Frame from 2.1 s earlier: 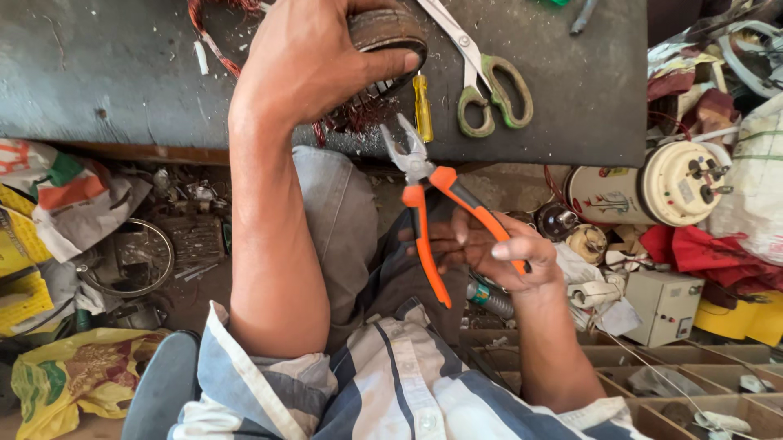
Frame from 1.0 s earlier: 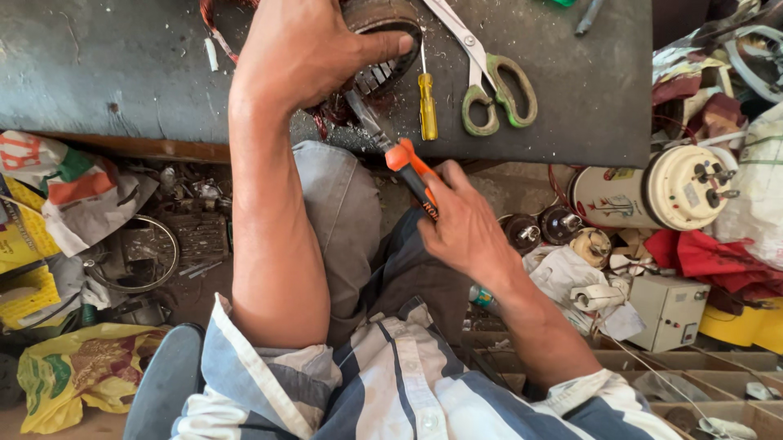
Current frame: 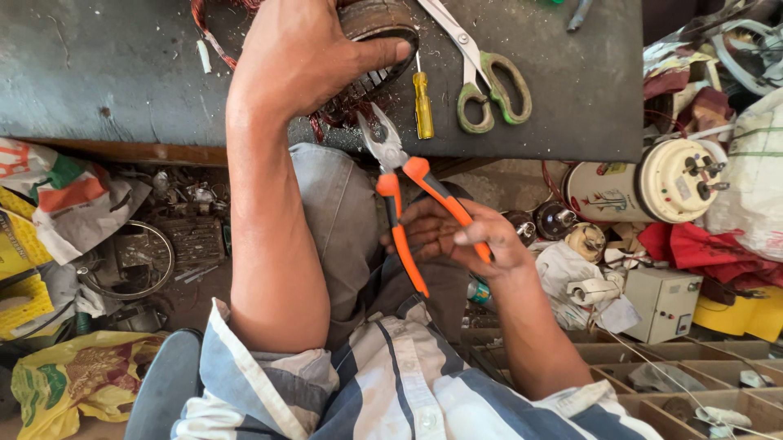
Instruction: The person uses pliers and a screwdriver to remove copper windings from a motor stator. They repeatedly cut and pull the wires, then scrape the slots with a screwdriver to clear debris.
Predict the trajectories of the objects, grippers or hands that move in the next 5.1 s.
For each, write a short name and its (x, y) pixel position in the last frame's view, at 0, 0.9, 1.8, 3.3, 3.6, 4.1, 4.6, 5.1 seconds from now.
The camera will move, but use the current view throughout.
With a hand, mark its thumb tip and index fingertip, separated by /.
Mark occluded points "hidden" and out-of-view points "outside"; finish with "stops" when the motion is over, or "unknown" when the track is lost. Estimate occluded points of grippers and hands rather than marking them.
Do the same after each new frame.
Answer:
orange-handled pliers: (403, 178) (395, 146) (403, 167) (387, 127) (385, 136) (384, 132) (378, 121) (359, 82)
round metal motor stator: (367, 46) (365, 40) (360, 40) (358, 29) (352, 30) (351, 36) (357, 29) (349, 28)
left hand: (400, 50)/(372, 0) (392, 41)/outside (393, 43)/outside (391, 33)/(346, 5) (381, 34)/(338, 8) (386, 38)/outside (388, 36)/(344, 10) (385, 29)/outside
right hand: (466, 239)/(404, 218) (438, 215)/(412, 197) (476, 219)/(408, 201) (447, 182)/(428, 172) (449, 192)/(395, 177) (446, 183)/(394, 171) (430, 167)/(394, 152) (429, 139)/(373, 120)

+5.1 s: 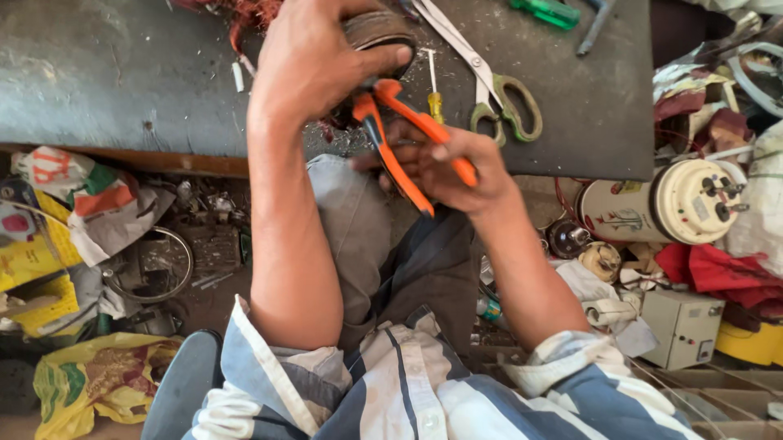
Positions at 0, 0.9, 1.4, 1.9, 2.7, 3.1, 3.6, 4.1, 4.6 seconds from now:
orange-handled pliers: (378, 101) (508, 98) (475, 61) (485, 66) stops
round metal motor stator: (369, 51) (366, 59) (363, 56) (351, 53) (411, 70) (407, 84) (396, 94) (389, 100) (373, 90)
bunch of reddish copper wire: (250, 21) (250, 21) (250, 21) (250, 21) (326, 45) (323, 48) (321, 41) (322, 10) (336, 4)
left hand: (403, 53)/(379, 16) (401, 46)/(371, 13) (402, 32)/outside outside (346, 53)/outside (338, 55)/(330, 7) (336, 59)/outside (319, 26)/outside (356, 5)/outside
right hand: (443, 155)/(389, 136) (509, 165)/(520, 122) (452, 119)/(470, 60) (304, 114)/(351, 4) (389, 133)/(453, 27) (388, 145)/(448, 46) (372, 152)/(429, 72) (365, 157)/(409, 84) (342, 145)/(392, 48)

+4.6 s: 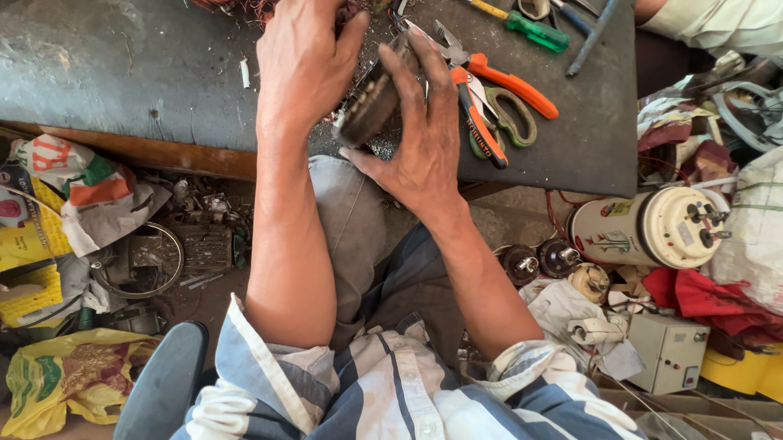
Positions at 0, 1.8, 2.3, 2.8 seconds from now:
orange-handled pliers: (471, 72) (485, 48) (554, 89) (386, 134)
round metal motor stator: (373, 95) (366, 64) (371, 67) (375, 71)
bunch of reddish copper wire: (343, 12) (267, 25) stops
left hand: (362, 17)/outside (394, 25)/outside unknown
right hand: (341, 147)/(393, 56) (515, 79)/(534, 66) (561, 191)/(557, 162) (449, 190)/(419, 178)

